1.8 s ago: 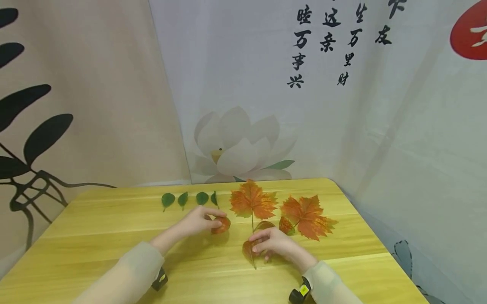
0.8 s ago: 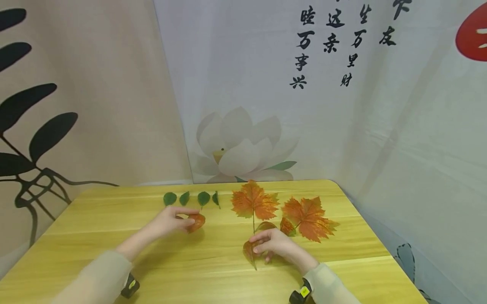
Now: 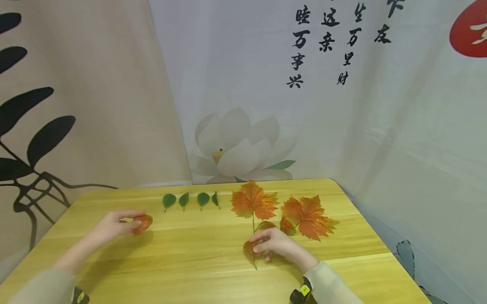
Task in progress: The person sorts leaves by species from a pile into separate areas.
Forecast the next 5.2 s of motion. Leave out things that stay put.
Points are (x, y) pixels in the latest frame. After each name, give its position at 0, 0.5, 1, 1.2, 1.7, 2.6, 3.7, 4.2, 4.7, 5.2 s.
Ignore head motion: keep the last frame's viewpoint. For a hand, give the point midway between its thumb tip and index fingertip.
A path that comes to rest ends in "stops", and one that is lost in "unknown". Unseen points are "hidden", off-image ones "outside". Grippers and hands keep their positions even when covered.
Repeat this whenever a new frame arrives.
small red-orange oval leaf: (142, 224) (123, 231) (110, 235) (106, 235) (105, 232) (103, 234) (101, 235) stops
small red-orange oval leaf: (249, 251) (248, 250) (248, 250) (248, 251) (248, 250) (247, 248) (195, 224) (164, 221) (137, 230) (126, 236)
left hand: (140, 217) (119, 225) (105, 228) (101, 230) (102, 231) (99, 233) stops
right hand: (246, 245) (246, 245) (246, 245) (246, 245) (246, 245) (246, 242) (191, 219) (159, 217) (133, 226) (122, 233)

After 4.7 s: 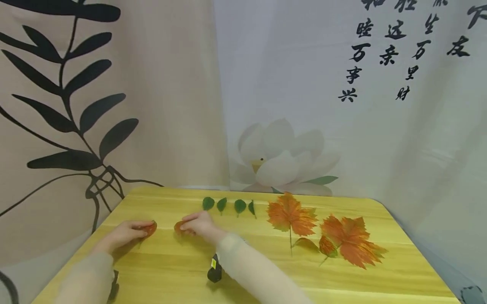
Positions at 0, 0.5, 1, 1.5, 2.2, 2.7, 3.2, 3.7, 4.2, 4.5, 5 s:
small red-orange oval leaf: (180, 228) (170, 232) (169, 231) (168, 230) (161, 231) stops
left hand: (146, 228) (146, 229) (145, 228) (147, 227) (146, 221) (143, 222) (142, 205) (205, 182) (274, 205) (296, 218) (307, 231)
right hand: (177, 224) (167, 229) (166, 230) (165, 230) (160, 225) (167, 219) (205, 218) (276, 215) (317, 223) (324, 238) (328, 246)

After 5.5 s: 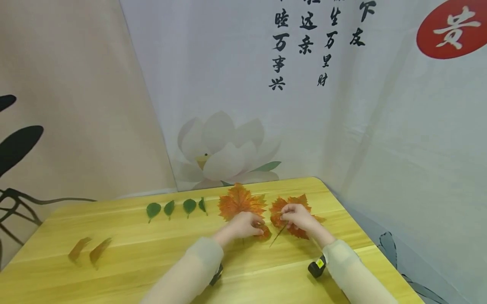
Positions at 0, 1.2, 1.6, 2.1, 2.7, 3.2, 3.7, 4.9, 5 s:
small red-orange oval leaf: (263, 232) (260, 233) (261, 231) (259, 221) (252, 216) (239, 217) (225, 222) (140, 236) (137, 238)
left hand: (260, 228) (258, 231) (259, 227) (257, 217) (251, 211) (241, 213) (223, 218) (138, 233) (135, 234)

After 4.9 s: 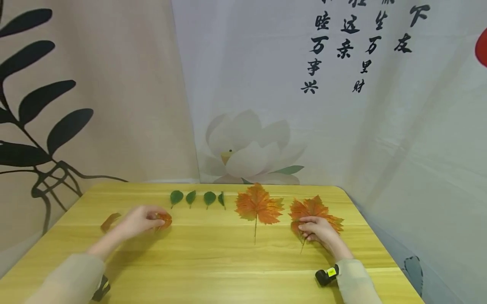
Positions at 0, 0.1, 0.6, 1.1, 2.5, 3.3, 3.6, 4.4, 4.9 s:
small red-orange oval leaf: (164, 220) (161, 222) (155, 228) (151, 227) stops
small red-orange oval leaf: (297, 226) (297, 226) (297, 227) (297, 226) (289, 217) (249, 219) (230, 220) (184, 224) (170, 230)
left hand: (163, 217) (160, 218) (152, 227) (147, 229) stops
right hand: (294, 222) (294, 222) (295, 222) (295, 222) (286, 211) (245, 215) (226, 216) (179, 221) (164, 226)

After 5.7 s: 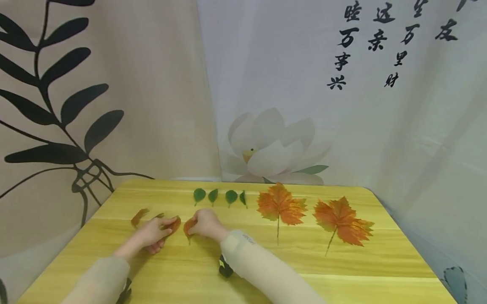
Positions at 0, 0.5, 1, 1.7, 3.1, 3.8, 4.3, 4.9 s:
large orange maple leaf: (281, 204) (281, 204) (281, 204) (281, 204) (286, 204) (293, 208) stops
left hand: (170, 224) (169, 223) (166, 211) (213, 194) (278, 226) (277, 226) stops
right hand: (187, 226) (183, 221) (187, 208) (237, 193) (331, 231) (331, 233) (331, 237) (334, 232)

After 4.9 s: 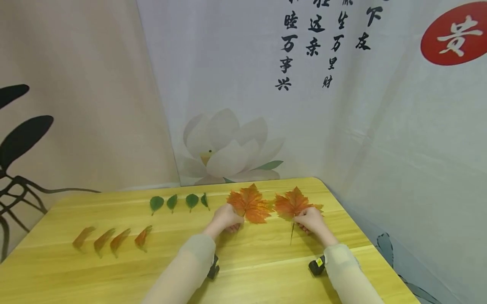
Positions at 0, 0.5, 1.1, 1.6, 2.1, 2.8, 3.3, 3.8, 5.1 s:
large orange maple leaf: (250, 204) (249, 205) (251, 204) (252, 203) (252, 203) (249, 190) (238, 190) (223, 213) (186, 241)
left hand: (235, 224) (235, 225) (239, 220) (242, 216) (243, 216) (242, 206) (227, 211) (208, 239) (180, 272)
right hand: (291, 222) (292, 210) (292, 218) stops

